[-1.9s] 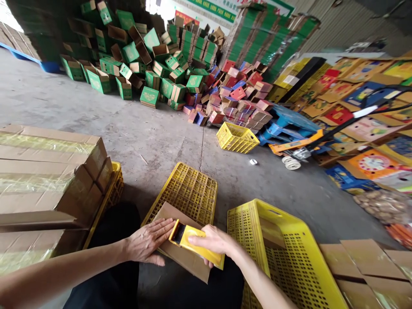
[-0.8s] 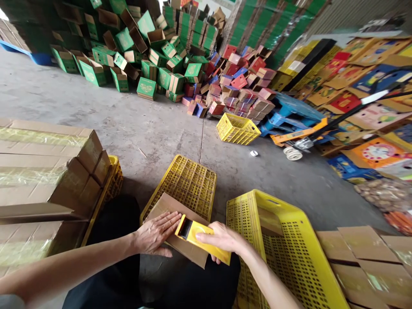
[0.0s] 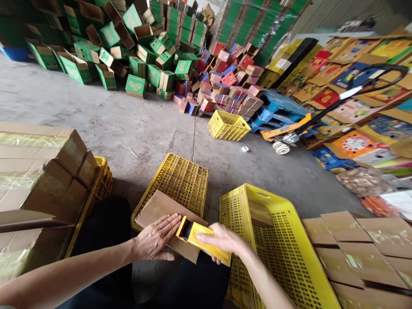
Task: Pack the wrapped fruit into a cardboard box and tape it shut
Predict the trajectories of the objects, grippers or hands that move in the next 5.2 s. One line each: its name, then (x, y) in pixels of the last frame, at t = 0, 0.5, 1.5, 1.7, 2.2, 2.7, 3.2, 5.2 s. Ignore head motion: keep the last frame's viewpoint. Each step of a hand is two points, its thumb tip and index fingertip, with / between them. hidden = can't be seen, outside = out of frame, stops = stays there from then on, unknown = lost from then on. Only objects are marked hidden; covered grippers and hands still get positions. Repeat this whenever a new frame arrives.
yellow tape dispenser: (203, 239) (209, 244) (217, 252) (219, 252) (219, 252) (217, 252) (219, 252) (241, 275)
left hand: (175, 263)/(183, 222) (175, 257)/(183, 222) (183, 264)/(190, 227) (187, 269)/(195, 229) (190, 270)/(197, 230) unknown
right hand: (196, 237)/(207, 245) (205, 241)/(212, 251) (214, 249)/(221, 259) (213, 248)/(221, 259) (212, 246)/(219, 258) (211, 247)/(218, 254) (213, 249)/(221, 255) (234, 268)/(241, 278)

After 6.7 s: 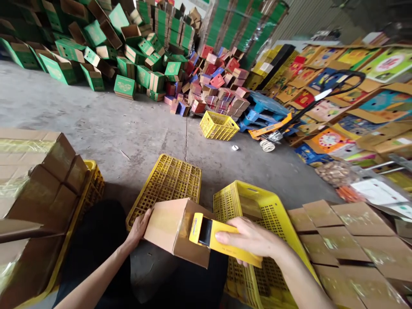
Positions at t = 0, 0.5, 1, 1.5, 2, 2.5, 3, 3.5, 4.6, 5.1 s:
small brown cardboard box: (180, 230) (175, 222) (167, 217) (169, 219) (171, 219) (174, 220) (175, 220) (177, 220) (180, 219) (182, 218)
yellow tape dispenser: (223, 239) (208, 222) (200, 221) (203, 224) (211, 229) (214, 232) (223, 241) (222, 239) (222, 246) (230, 250)
left hand: (153, 208)/(156, 214) (164, 245)/(181, 211) (151, 239)/(167, 210) (158, 242)/(172, 212) (158, 244)/(173, 214) (173, 264)/(189, 215) (174, 264)/(190, 215) (186, 271)/(200, 218) (191, 271)/(207, 225) (190, 268)/(208, 224)
right hand: (216, 236)/(228, 241) (198, 217)/(214, 230) (191, 218)/(206, 230) (194, 220)/(207, 233) (203, 225)/(212, 237) (207, 228)/(217, 237) (216, 235)/(223, 242) (217, 234)/(223, 240) (222, 242)/(222, 239) (233, 247)/(227, 244)

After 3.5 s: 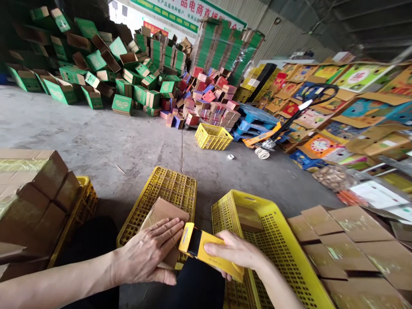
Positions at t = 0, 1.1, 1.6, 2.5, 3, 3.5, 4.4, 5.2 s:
small brown cardboard box: (164, 233) (167, 231) (170, 230) (154, 234) (160, 243) (154, 241) (155, 244) (157, 243)
yellow tape dispenser: (210, 250) (213, 258) (221, 262) (198, 255) (171, 233) (155, 228) (162, 234) (175, 238)
left hand: (173, 289)/(187, 228) (178, 288)/(195, 237) (177, 285)/(197, 235) (129, 210)/(153, 218) (121, 218)/(136, 213) (128, 251)/(136, 220) (139, 265)/(147, 224) (141, 269)/(152, 226)
right hand: (204, 245)/(213, 252) (211, 253)/(214, 252) (223, 258)/(219, 257) (196, 252)/(196, 252) (164, 231)/(175, 243) (146, 227)/(157, 239) (156, 231)/(166, 245) (169, 235)/(178, 248)

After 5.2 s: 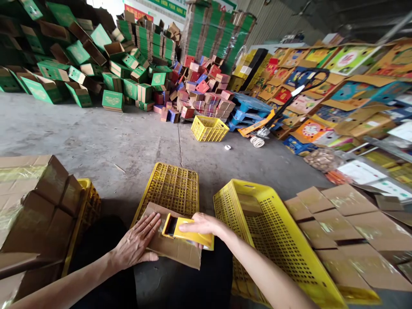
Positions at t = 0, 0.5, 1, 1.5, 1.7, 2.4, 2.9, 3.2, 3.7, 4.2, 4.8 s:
small brown cardboard box: (169, 237) (169, 236) (169, 235) (170, 236) (170, 236) (171, 235) (171, 235) (171, 235) (168, 233) (163, 229) (164, 231)
yellow tape dispenser: (187, 231) (192, 232) (196, 233) (200, 237) (202, 237) (206, 241) (208, 241) (208, 242) (211, 246) (202, 247) (213, 255)
left hand: (157, 262)/(163, 222) (160, 264)/(166, 222) (165, 266)/(172, 225) (166, 265)/(174, 225) (167, 265)/(176, 226) unknown

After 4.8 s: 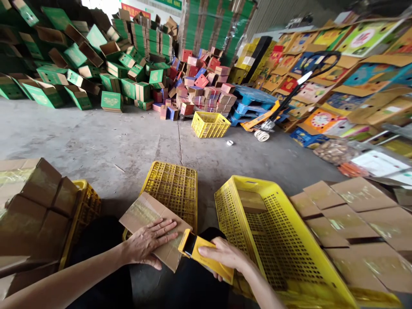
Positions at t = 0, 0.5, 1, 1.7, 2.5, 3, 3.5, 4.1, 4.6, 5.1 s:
small brown cardboard box: (156, 230) (155, 230) (156, 230) (159, 230) (164, 236) (156, 236) (174, 242) (152, 250) (159, 243) (157, 243)
yellow tape dispenser: (206, 255) (205, 254) (213, 262) (210, 260) (224, 272) (212, 267) (206, 239) (185, 236) (182, 247) (182, 249)
left hand: (161, 268)/(177, 233) (174, 275)/(185, 234) (174, 275)/(187, 240) (150, 207)/(148, 198) (151, 204)/(149, 210) (137, 205)/(141, 216) (145, 218)/(151, 220) (125, 294)/(153, 246) (143, 273)/(157, 257) (131, 282)/(154, 244)
right hand: (199, 247)/(207, 261) (198, 248)/(207, 257) (207, 253)/(216, 263) (203, 252)/(212, 263) (216, 262)/(224, 276) (207, 264)/(211, 261) (196, 236)/(211, 243) (173, 236)/(189, 241) (182, 253)/(199, 251) (181, 249)/(198, 248)

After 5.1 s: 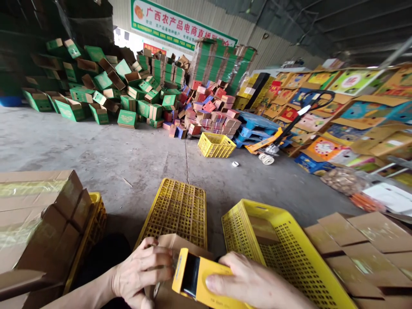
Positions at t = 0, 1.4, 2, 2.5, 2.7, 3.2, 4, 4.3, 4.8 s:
small brown cardboard box: (178, 273) (174, 272) (174, 266) (179, 271) (178, 271) (178, 271) (179, 270) (182, 270) (187, 273)
yellow tape dispenser: (209, 282) (220, 273) (225, 274) (227, 281) (237, 288) (235, 289) (238, 291) (242, 296) (232, 294)
left hand: outside/(176, 274) outside/(182, 258) outside/(184, 258) outside/(198, 262) outside/(197, 259) outside/(207, 264) outside/(214, 272) outside/(216, 270) outside/(213, 263)
right hand: (209, 283)/(225, 284) (209, 269)/(222, 275) (217, 269)/(227, 274) (223, 280)/(231, 289) (230, 284)/(237, 292) (231, 286)/(237, 292) (236, 289)/(237, 291) (245, 296)/(238, 291) (232, 292)/(232, 299)

